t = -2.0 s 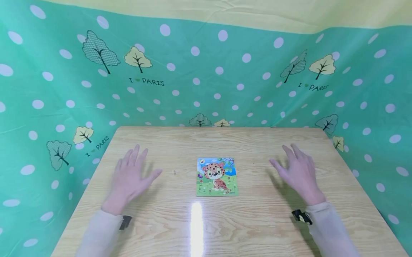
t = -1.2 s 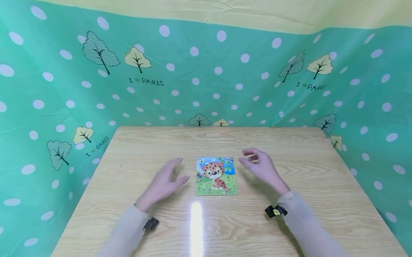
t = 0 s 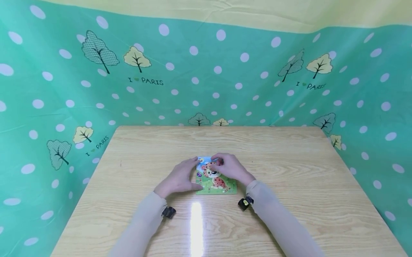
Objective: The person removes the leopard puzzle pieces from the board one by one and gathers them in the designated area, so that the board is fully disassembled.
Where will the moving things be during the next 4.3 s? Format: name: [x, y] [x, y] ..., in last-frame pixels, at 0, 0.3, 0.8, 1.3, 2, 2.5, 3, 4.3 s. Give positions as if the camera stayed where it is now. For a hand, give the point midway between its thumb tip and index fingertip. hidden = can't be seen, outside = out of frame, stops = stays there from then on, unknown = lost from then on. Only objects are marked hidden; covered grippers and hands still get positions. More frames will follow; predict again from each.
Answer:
right hand: [208, 164] [203, 165] [203, 168] [203, 169] [201, 167] [201, 169] [202, 169] [211, 156]

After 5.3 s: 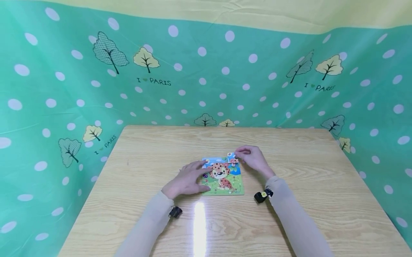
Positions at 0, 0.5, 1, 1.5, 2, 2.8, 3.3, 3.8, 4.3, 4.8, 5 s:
puzzle piece with sun and leopard ear: [232, 158] [238, 158] [251, 158] [264, 158] [267, 158] stops
right hand: [234, 153] [240, 152] [253, 152] [267, 152] [270, 153] [261, 152] [239, 157] [223, 161] [216, 166] [215, 170] [215, 170]

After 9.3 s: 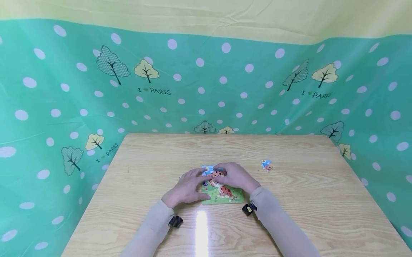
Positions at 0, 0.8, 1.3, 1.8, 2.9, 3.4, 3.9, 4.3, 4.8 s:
puzzle piece with leopard forehead: [219, 173] [221, 171] [223, 168] [228, 168] [249, 164] [258, 162] [270, 162] [278, 163] [281, 167]
right hand: [210, 175] [214, 171] [220, 168] [227, 167] [251, 160] [261, 159] [272, 158] [280, 159] [284, 164]

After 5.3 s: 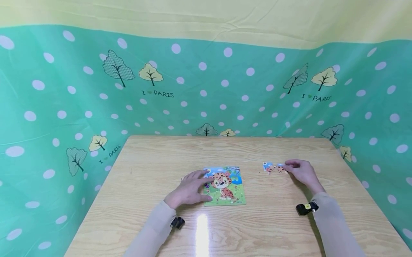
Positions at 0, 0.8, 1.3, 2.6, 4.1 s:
right hand: [284, 166] [271, 165] [258, 167] [230, 176] [230, 179]

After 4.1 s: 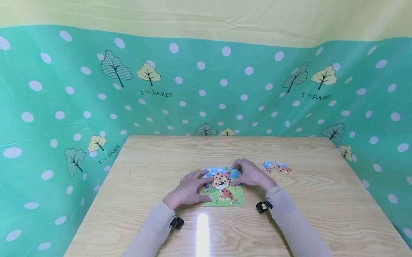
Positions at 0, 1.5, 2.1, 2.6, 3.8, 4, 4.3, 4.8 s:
puzzle piece with blue sky and branch: [235, 173] [235, 176] [240, 173] [248, 173] [274, 168] [278, 168] [285, 168] [291, 167]
right hand: [230, 179] [234, 178] [242, 173] [250, 172] [275, 167] [279, 168] [286, 167] [294, 166]

